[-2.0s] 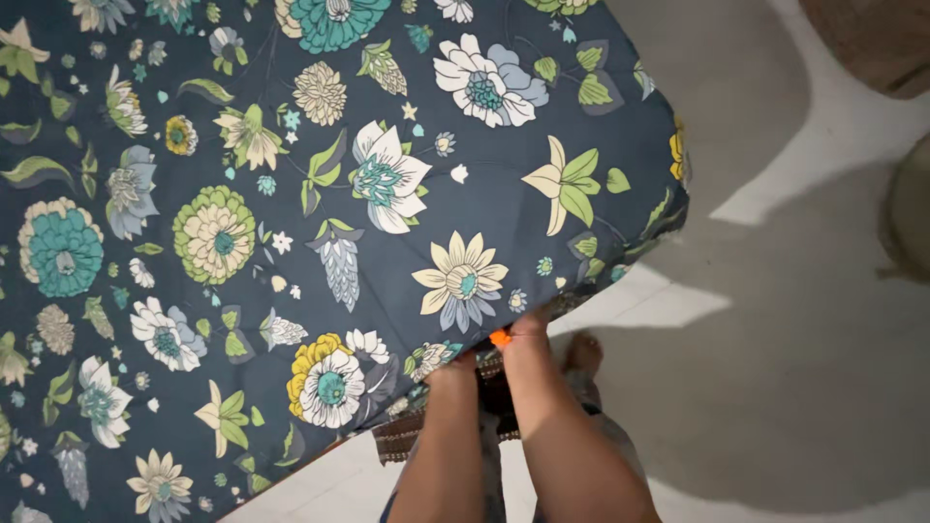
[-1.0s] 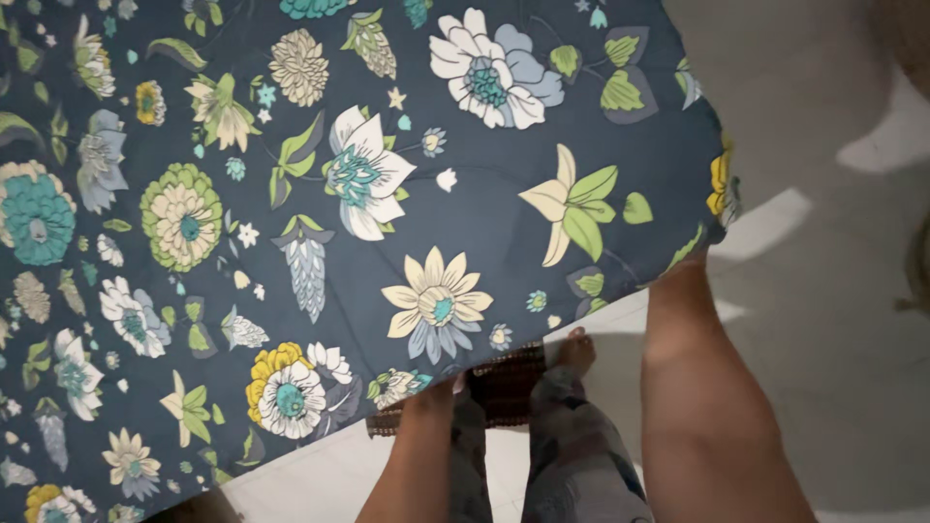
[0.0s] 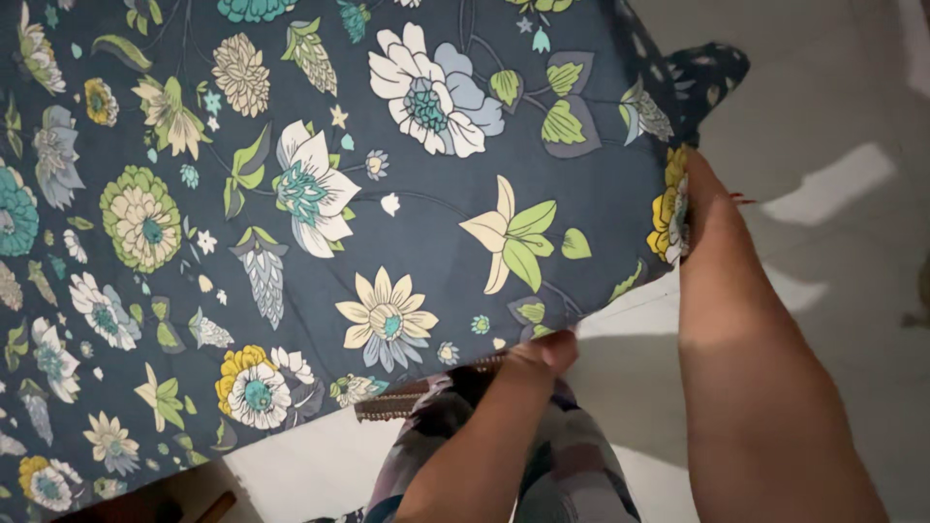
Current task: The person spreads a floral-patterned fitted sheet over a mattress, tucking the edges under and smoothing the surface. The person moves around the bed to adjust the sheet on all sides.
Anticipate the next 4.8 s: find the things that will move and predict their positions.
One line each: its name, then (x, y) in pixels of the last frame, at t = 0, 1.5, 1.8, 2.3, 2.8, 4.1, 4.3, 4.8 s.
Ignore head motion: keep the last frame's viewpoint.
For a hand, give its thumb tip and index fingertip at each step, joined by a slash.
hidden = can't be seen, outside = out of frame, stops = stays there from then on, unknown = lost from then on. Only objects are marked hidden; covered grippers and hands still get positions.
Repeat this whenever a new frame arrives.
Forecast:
dark blue floral bedsheet: (269, 218) outside outside (72, 248) (90, 215) (203, 57) (225, 54) (267, 40)
left hand: (527, 278)/(565, 257) (324, 344)/(284, 293) (323, 349)/(280, 291) (383, 342)/(337, 265) (391, 348)/(328, 261) (708, 200)/(668, 169) (689, 214)/(654, 185) (684, 221)/(660, 208)
right hand: (679, 117)/(637, 125) (319, 293)/(313, 248) (381, 286)/(391, 237) (268, 236)/(262, 189) (513, 167)/(556, 114) (709, 230)/(717, 262) (718, 238)/(725, 245) (739, 197)/(724, 171)

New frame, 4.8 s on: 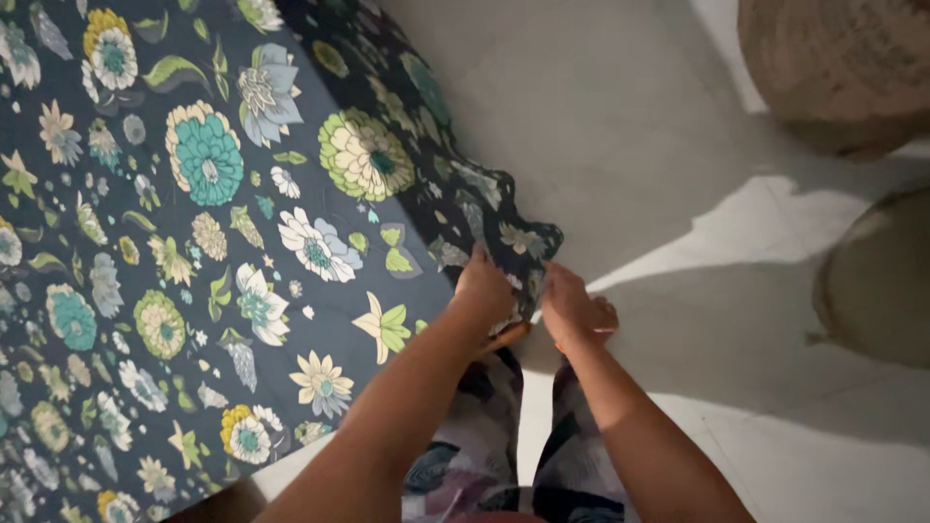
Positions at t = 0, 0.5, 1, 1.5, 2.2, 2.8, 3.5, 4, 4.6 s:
dark blue floral bedsheet: (203, 244) (191, 239) (207, 223) (210, 228) (218, 231) (230, 204) (244, 197) (272, 208) (254, 201)
left hand: (507, 304)/(500, 291) (526, 319)/(526, 286) (533, 312)/(527, 306) (534, 318)/(529, 312) (531, 320)/(526, 312) (539, 313)/(547, 288) (528, 325)/(532, 298) (522, 340)/(526, 321) (501, 291)/(496, 281)
right hand: (549, 282)/(541, 262) (511, 319)/(511, 304) (495, 318)/(489, 303) (501, 291)/(496, 300) (489, 317)/(481, 306) (501, 274)/(507, 260) (530, 287)/(533, 279) (545, 280)/(508, 273) (506, 285)/(493, 276)

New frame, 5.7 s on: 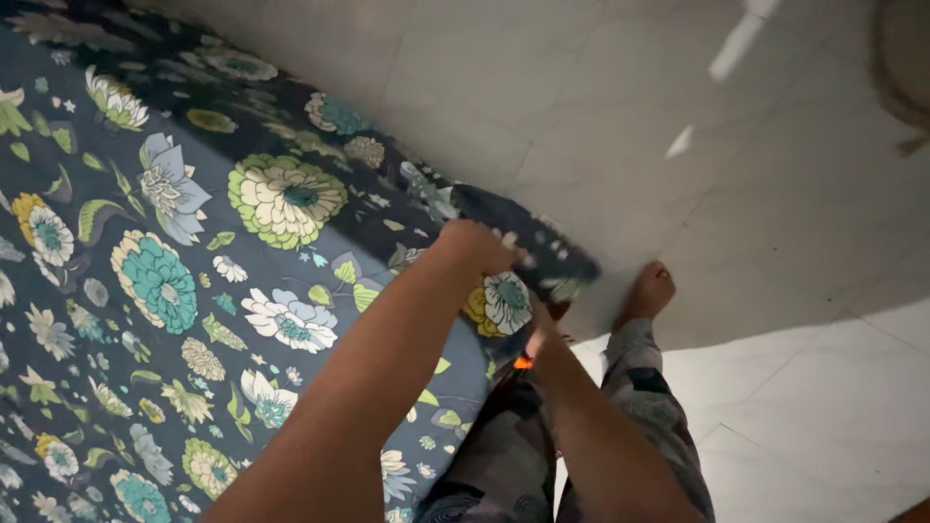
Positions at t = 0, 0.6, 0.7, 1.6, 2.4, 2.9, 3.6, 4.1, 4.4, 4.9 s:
dark blue floral bedsheet: (189, 298) (177, 299) (175, 298) (166, 280) (165, 273) (172, 271) (175, 264) (163, 261) (164, 254) (135, 278)
left hand: (523, 257)/(500, 244) (528, 253)/(503, 235) (525, 248)/(513, 233) (536, 266)/(534, 264) (533, 279)/(520, 254) (533, 282)/(516, 255) (515, 249)/(512, 239) (523, 252)/(516, 242) (522, 247)/(514, 235) (515, 350)/(521, 327)
right hand: (522, 285)/(503, 283) (551, 287)/(552, 258) (534, 280)/(531, 258) (538, 374)/(536, 344) (509, 292)/(486, 285) (504, 307)/(487, 299) (519, 257)/(525, 242) (493, 300)/(495, 262) (518, 255)/(511, 248) (541, 315)/(548, 282)

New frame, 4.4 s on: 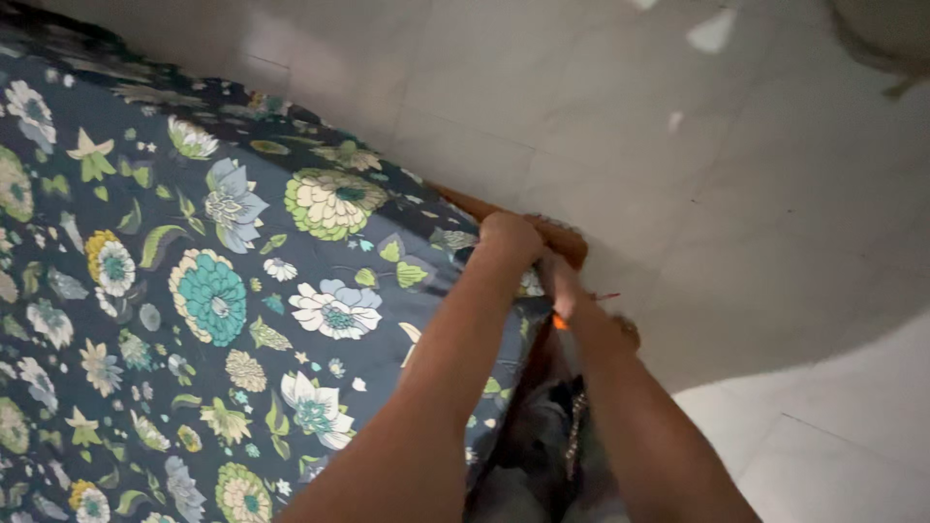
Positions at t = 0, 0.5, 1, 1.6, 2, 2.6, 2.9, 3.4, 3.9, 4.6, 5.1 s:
dark blue floral bedsheet: (203, 293) (179, 310) (164, 430) (164, 430) (164, 430) (164, 430) (164, 430) (137, 366) (171, 314) (137, 319) (154, 309)
left hand: (536, 237)/(528, 232) (542, 312)/(544, 294) (358, 452)/(358, 377) outside outside outside outside (166, 47)/(112, 79) (187, 109)/(149, 129) (169, 108)/(140, 127) (163, 110)/(131, 128)
right hand: (533, 255)/(526, 251) (561, 294)/(564, 264) (559, 414)/(517, 329) outside outside outside outside outside (121, 139)/(99, 159) stops

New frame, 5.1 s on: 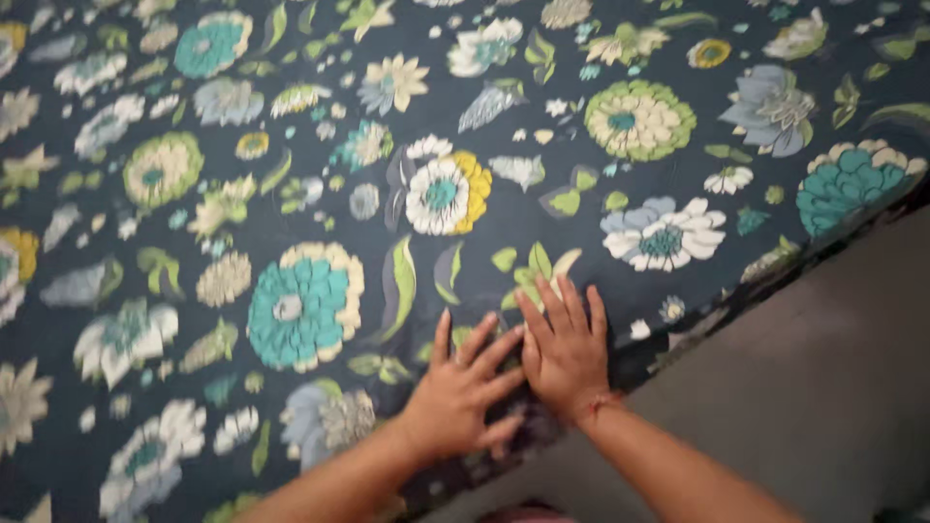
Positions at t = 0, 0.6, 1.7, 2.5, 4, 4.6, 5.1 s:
dark blue floral bedsheet: (378, 196) (392, 343) (366, 372) (370, 352) (373, 334) stops
left hand: (517, 416)/(526, 362) (495, 506)/(496, 482) (374, 460)/(398, 431) (381, 444)/(390, 423) (357, 452)/(371, 412) (354, 459)/(363, 418) (354, 464)/(359, 420)
right hand: (527, 331)/(521, 290) (591, 414)/(586, 399) (534, 380)/(505, 363) (480, 435)/(484, 414) (443, 415)/(434, 390) (479, 405)/(480, 384) (515, 453)/(497, 425)

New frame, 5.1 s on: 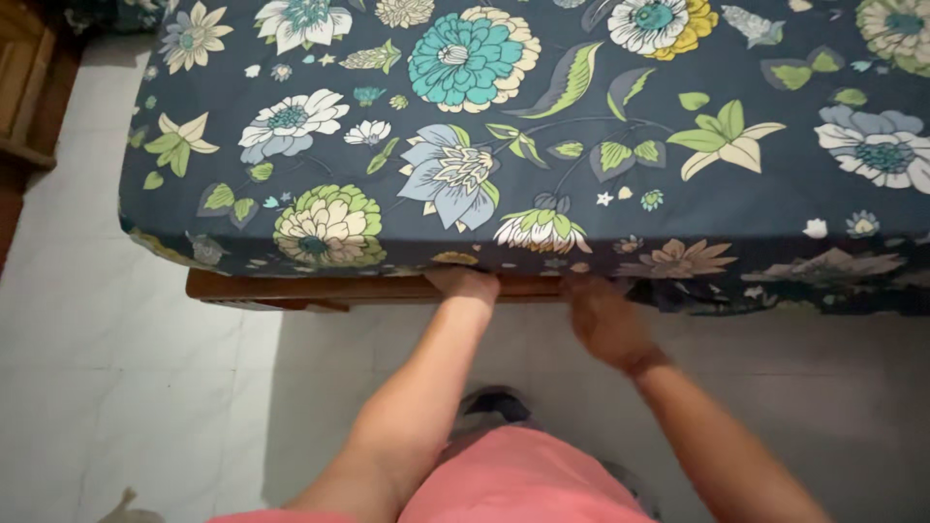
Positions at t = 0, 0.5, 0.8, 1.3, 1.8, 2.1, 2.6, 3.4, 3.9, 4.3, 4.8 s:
dark blue floral bedsheet: (509, 138) (502, 158) (494, 167) (470, 167) (459, 162) (445, 162) (477, 156) (534, 160) (575, 127) (583, 107) (583, 103)
left hand: (425, 248)/(444, 218) (428, 250)/(451, 236) (434, 293)/(465, 293) (229, 287)/(257, 256) (264, 263)/(297, 259) (238, 271)/(263, 263) (250, 268)/(290, 265) (667, 318)/(689, 289) (710, 299)/(709, 267) (714, 299)/(730, 267) (685, 313)/(737, 279)
right hand: (569, 313)/(564, 283) (598, 272)/(601, 248) (585, 292)/(585, 267) (429, 320)/(415, 283) (407, 305)/(409, 273) (439, 316)/(424, 289) (433, 301)/(438, 278) (703, 291)/(722, 267) (731, 277)/(729, 263) (737, 260)/(752, 242) (742, 260)/(759, 237)

